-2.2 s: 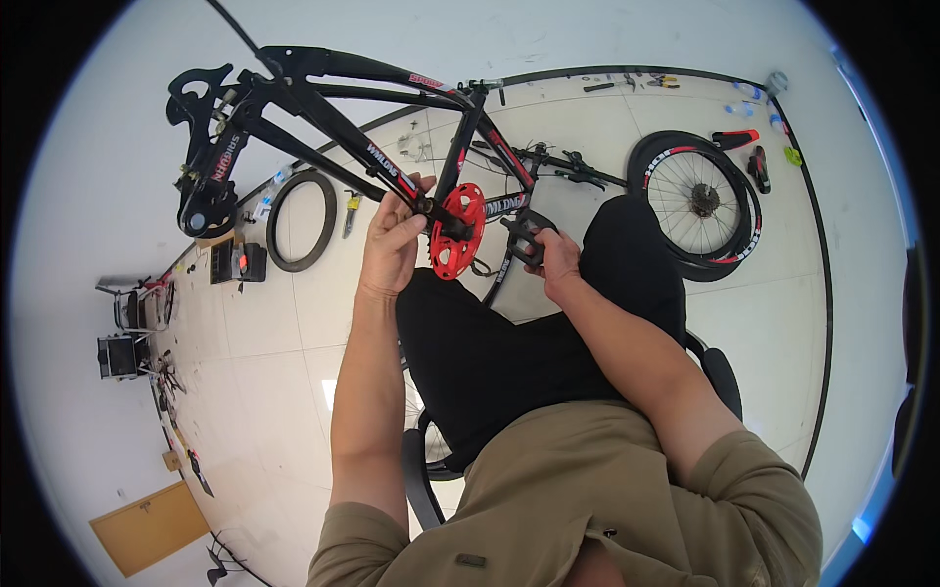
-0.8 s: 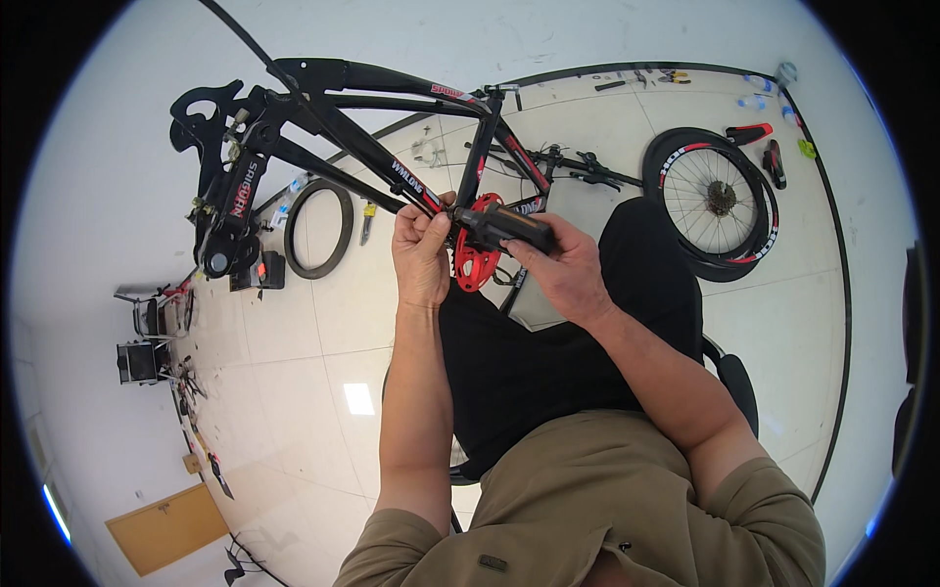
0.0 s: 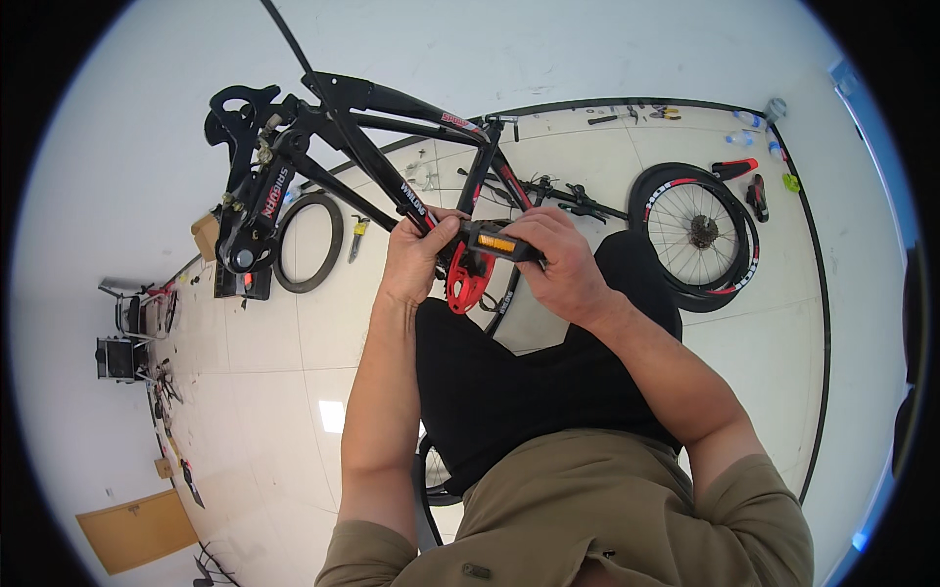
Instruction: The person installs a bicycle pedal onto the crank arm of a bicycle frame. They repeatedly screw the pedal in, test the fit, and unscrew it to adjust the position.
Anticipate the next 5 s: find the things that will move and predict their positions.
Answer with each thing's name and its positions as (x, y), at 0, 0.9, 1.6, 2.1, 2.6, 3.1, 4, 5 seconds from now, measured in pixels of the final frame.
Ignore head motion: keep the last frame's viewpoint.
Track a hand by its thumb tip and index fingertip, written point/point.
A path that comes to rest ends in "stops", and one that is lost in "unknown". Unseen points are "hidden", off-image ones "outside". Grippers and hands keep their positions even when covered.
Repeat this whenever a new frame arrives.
black bicycle pedal: (499, 242) (523, 234) (519, 239) (516, 248) (524, 232) (525, 227) (522, 231) (541, 230)
black and red bicycle frame: (411, 173) (415, 174) (417, 174) (419, 175) (417, 174) (417, 173) (444, 165) (456, 177)
left hand: (455, 217)/(461, 215) (457, 224)/(464, 218) (461, 223)/(461, 215) (471, 235)/(462, 216) (469, 228)/(462, 215) (471, 221)/(468, 213) (483, 214)/(483, 207) (495, 213)/(493, 207)
right hand: (520, 251)/(511, 233) (522, 241)/(528, 195) (521, 284)/(502, 228) (535, 262)/(521, 224) (518, 241)/(533, 200) (529, 224)/(529, 212) (511, 207)/(506, 186) (503, 212)/(516, 206)

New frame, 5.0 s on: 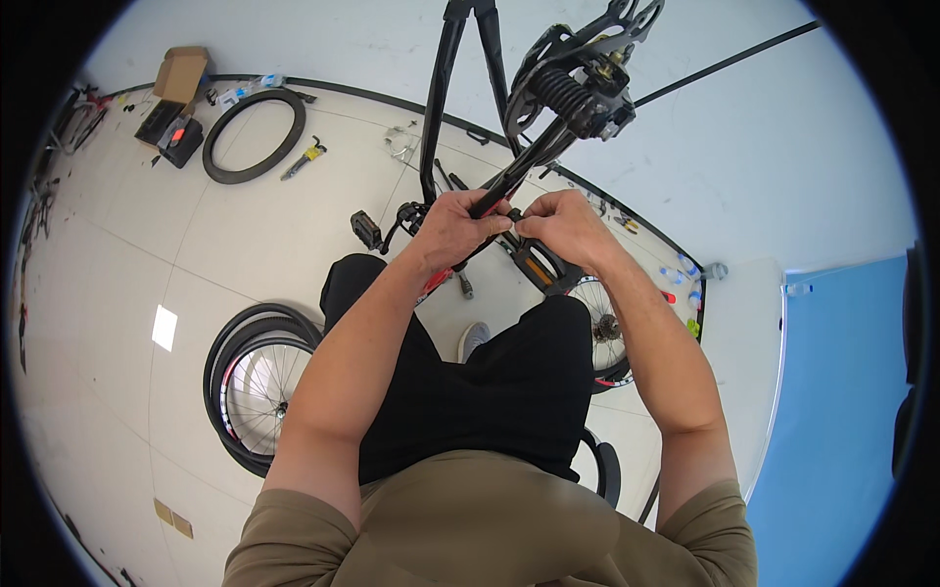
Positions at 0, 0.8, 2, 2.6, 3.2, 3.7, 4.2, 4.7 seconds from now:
black bicycle pedal: (540, 263) (546, 263) (539, 240) (548, 269) (523, 268) (536, 266) (532, 275) (538, 266)
black and red bicycle frame: (496, 173) (493, 173) (498, 174) (489, 180) (482, 149) stops
left hand: (509, 225)/(508, 218) (510, 226)/(510, 217) (522, 228)/(527, 225) (518, 238)/(515, 233) (487, 232)/(496, 210) (484, 236)/(491, 216) stops
right hand: (522, 229)/(528, 231) (525, 226)/(520, 232) (527, 236)/(542, 225) (549, 289)/(550, 256) (520, 291)/(528, 268) (532, 290)/(543, 263) (534, 293)/(543, 267) (543, 282)/(538, 261)

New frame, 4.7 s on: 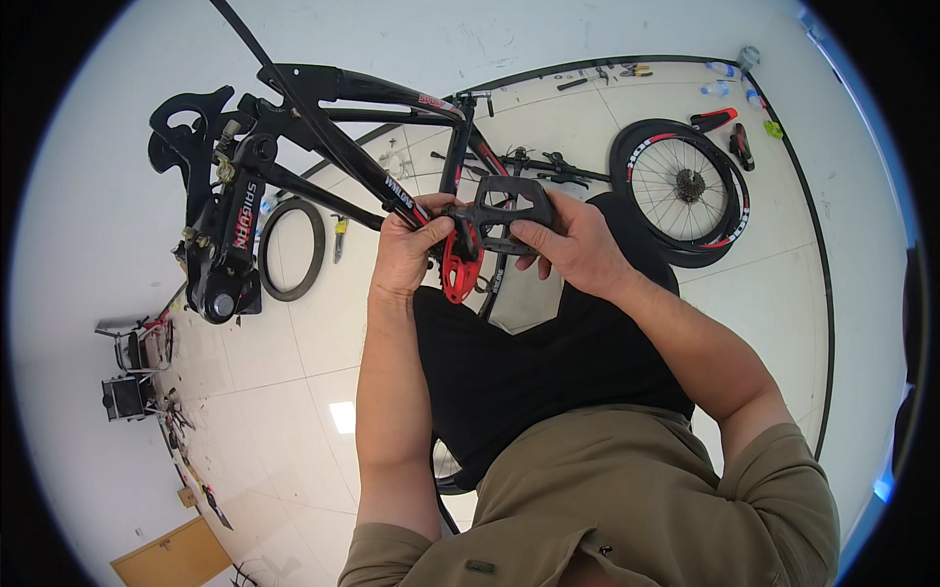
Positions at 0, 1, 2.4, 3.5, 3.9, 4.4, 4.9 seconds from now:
left hand: (454, 223)/(452, 200) (451, 214)/(446, 185) (462, 214)/(457, 179) stops
right hand: (519, 229)/(514, 205) (544, 225)/(515, 194) (547, 217)/(522, 190) (538, 242)/(523, 172) stops

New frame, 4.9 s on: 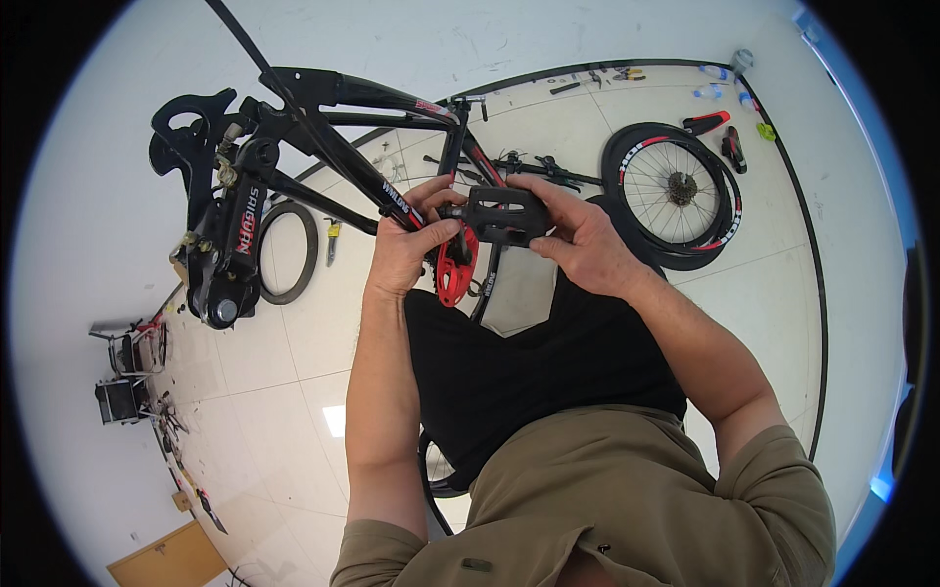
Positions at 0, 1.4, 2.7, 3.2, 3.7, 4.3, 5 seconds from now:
black bicycle pedal: (507, 214) (509, 214) (502, 209) (493, 225) (492, 229) (476, 240) (486, 235)
black and red bicycle frame: (386, 167) (393, 168) (389, 173) (386, 178) (383, 175) (388, 186) (391, 181)
left hand: (457, 221)/(448, 180) (463, 217)/(452, 181) (441, 225)/(400, 202) (437, 242)/(462, 218) (438, 235)/(453, 204) (425, 236)/(441, 218) (432, 228)/(448, 214)
right hand: (536, 245)/(513, 180) (537, 249)/(522, 178) (518, 240)/(515, 232) (509, 256)/(507, 246) (508, 262)/(505, 251) (558, 299)/(549, 291) (550, 260)/(539, 244)

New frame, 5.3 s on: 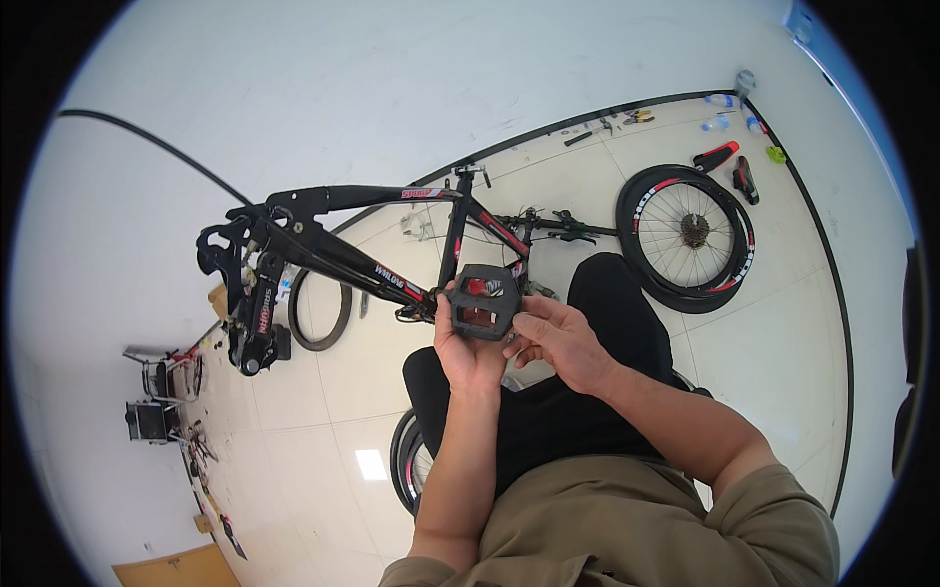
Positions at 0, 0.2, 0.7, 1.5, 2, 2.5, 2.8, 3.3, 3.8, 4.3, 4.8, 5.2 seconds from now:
black bicycle pedal: (485, 302) (487, 301) (493, 298) (497, 299) (498, 301) (499, 298) (497, 298) (482, 300) (471, 279) (478, 293) (488, 288) (490, 284)
black and red bicycle frame: (397, 252) (392, 252) (397, 246) (403, 243) (402, 242) (403, 242) (405, 240) (421, 232) (399, 241) (414, 231) (430, 241) (430, 239)
left hand: (438, 299)/(453, 282) (440, 299)/(456, 280) (448, 297)/(465, 273) (451, 299)/(461, 278) (452, 299)/(463, 281) (456, 296)/(470, 283) (460, 310)/(445, 296) (468, 297)/(449, 268) (451, 298)/(424, 268) (462, 291)/(443, 258) (474, 294)/(451, 255) (474, 291)/(449, 254)
right hand: (521, 315)/(506, 307) (524, 311)/(510, 319) (530, 312)/(510, 324) (531, 314)/(510, 321) (531, 314)/(510, 326) (533, 308)/(513, 324) (533, 307)/(513, 323) (499, 314)/(481, 263) (463, 302)/(469, 279) (447, 283)/(458, 258) (459, 272)/(476, 261) (461, 271)/(478, 259)

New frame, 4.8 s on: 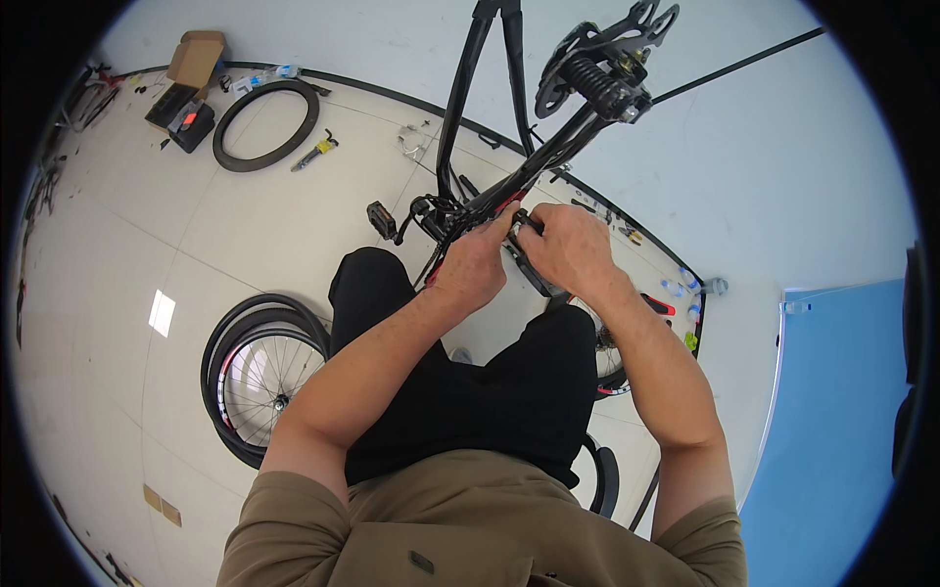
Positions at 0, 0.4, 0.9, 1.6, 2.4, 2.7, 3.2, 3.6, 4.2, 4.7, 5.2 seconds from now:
black bicycle pedal: (535, 261) (536, 260) (549, 257) (553, 265) (550, 268) (548, 277) (547, 271) (557, 278) (563, 276) (565, 275) (559, 267)
left hand: (492, 250)/(512, 205) (496, 248)/(513, 204) (498, 244)/(516, 201) (498, 247)/(516, 204) (518, 243)/(523, 205) (522, 232)/(527, 208) (523, 239)/(531, 217) (514, 246)/(530, 218) (545, 267)/(535, 216) (544, 264)/(526, 218) (533, 258)/(519, 213)
right hand: (530, 229)/(542, 234) (530, 229)/(541, 233) (538, 220)/(535, 235) (534, 223)/(522, 234) (537, 236)/(545, 235) (530, 244)/(534, 244) (533, 247)/(541, 245) (533, 243)/(541, 247) (538, 231)/(547, 239) (534, 235)/(546, 238) (572, 290)/(558, 270)

